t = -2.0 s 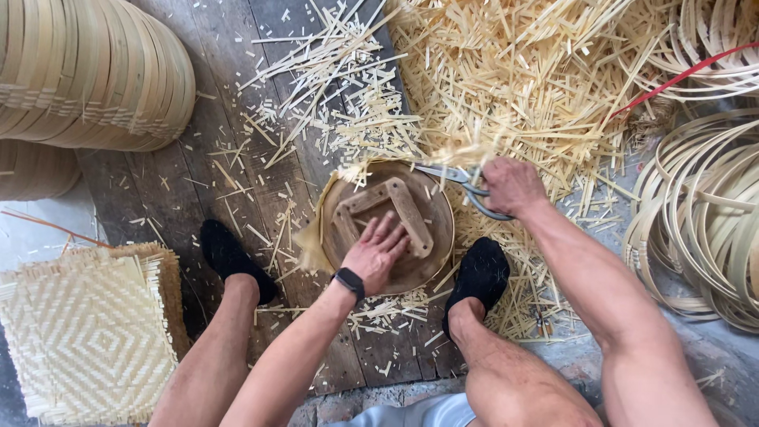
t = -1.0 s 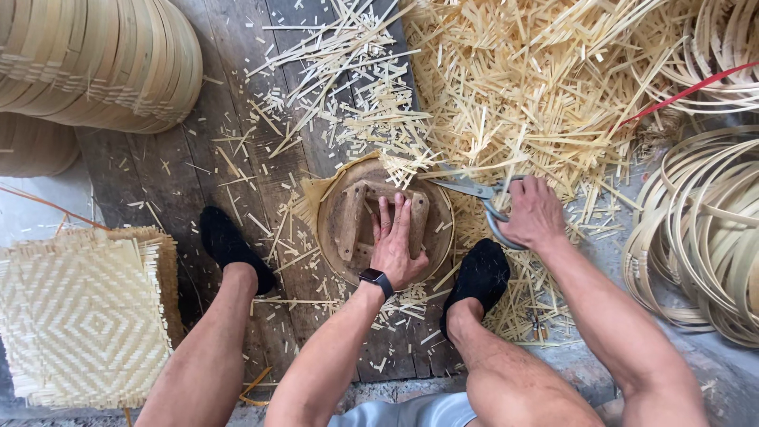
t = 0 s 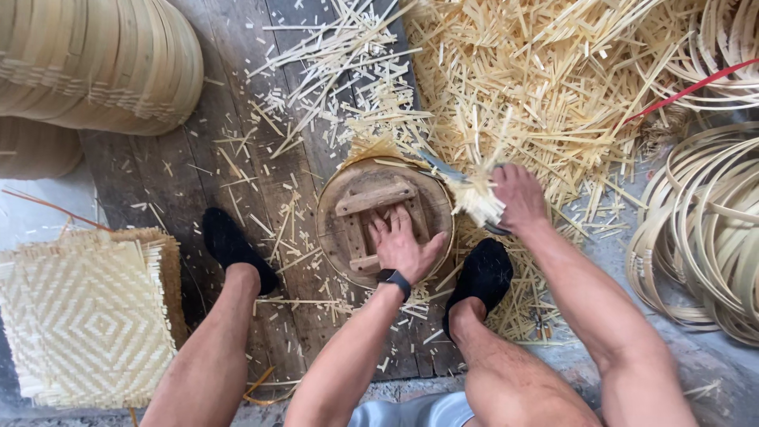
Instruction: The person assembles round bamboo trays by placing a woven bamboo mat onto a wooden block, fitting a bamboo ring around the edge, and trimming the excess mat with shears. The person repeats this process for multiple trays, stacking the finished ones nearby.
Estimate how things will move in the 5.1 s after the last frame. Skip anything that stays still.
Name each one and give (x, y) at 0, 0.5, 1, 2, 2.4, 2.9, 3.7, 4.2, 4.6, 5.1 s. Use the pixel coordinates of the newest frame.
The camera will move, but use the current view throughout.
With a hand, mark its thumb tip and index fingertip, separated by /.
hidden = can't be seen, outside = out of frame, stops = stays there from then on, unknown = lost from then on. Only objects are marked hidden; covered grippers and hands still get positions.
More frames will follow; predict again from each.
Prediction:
metal shears: (460, 184) (463, 184) (450, 179) (439, 177) (464, 144) (554, 174) stops
round wooden block with square base: (384, 222) (388, 218) (381, 220) (379, 226) (386, 238) stops
round woven bamboo tray: (384, 221) (388, 217) (381, 220) (380, 226) (375, 221) (396, 247) (385, 229) (388, 235) (389, 224) (389, 202)
left hand: (436, 237)/(392, 205) (426, 256)/(405, 206) (408, 275)/(406, 219) (367, 280)/(401, 243) (368, 277)/(401, 236) (417, 167)/(410, 170) (350, 159)/(343, 170) (335, 189)/(325, 189) (326, 224)/(332, 239) (377, 263)/(370, 263)
right hand: (499, 187)/(503, 181) (489, 178)/(495, 169) (460, 190)/(480, 176) (465, 192)/(482, 164) (485, 155)/(500, 163) (476, 233)/(478, 228) (448, 228)/(455, 222) (452, 237)/(455, 235) (454, 221)/(460, 210) (456, 220)/(457, 217)

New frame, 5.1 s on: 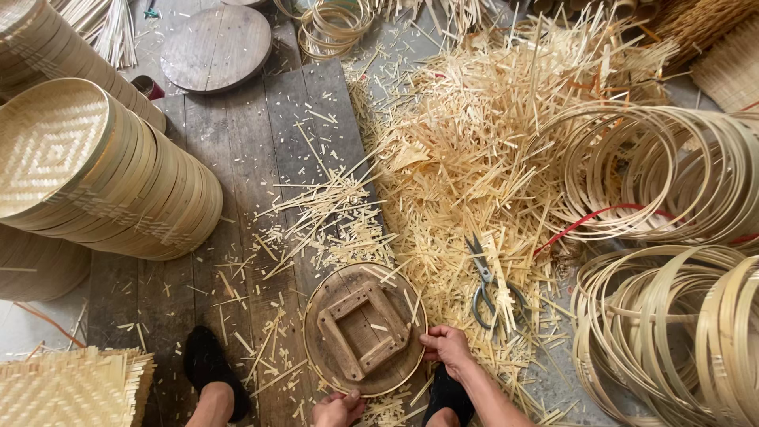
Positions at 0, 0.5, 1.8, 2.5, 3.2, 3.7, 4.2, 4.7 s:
round wooden block with square base: (364, 329) (359, 332) (365, 321) (347, 323) (327, 326) stops
round woven bamboo tray: (364, 329) (359, 335) (286, 288) (342, 312) (342, 299) (249, 174) (21, 169) (39, 175)
left hand: (354, 392)/(347, 396) (322, 367)/(324, 374) (199, 289)/(223, 313) (275, 315)/(276, 309) (370, 373)/(374, 348) (217, 254)/(227, 249) (47, 213)/(61, 196) (66, 220)/(67, 191)
right hand: (423, 337)/(424, 336) (367, 332)/(377, 307) (424, 319)/(398, 324) (435, 361)/(437, 363) (421, 356)/(429, 365) (432, 355)/(437, 359) (440, 348)/(444, 351) (439, 345)/(446, 352)

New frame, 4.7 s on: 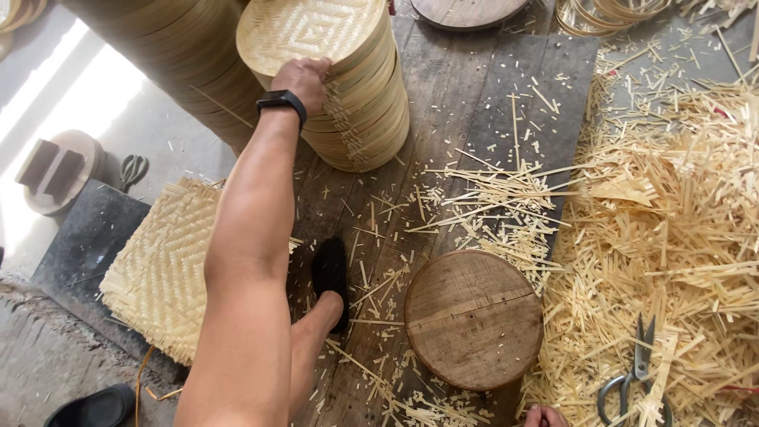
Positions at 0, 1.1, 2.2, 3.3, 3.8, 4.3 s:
square woven bamboo mat: (172, 270) (312, 225) (477, 306) (475, 311) (481, 338) (481, 338)
left hand: (315, 79)/(326, 52) (281, 299)/(292, 288) (407, 296)/(398, 298) (403, 291)/(392, 288) (387, 267)/(356, 246) outside
right hand: (537, 387)/(539, 397) (533, 375)/(535, 376) (458, 352)/(475, 316) (632, 410)/(675, 403) outside outside

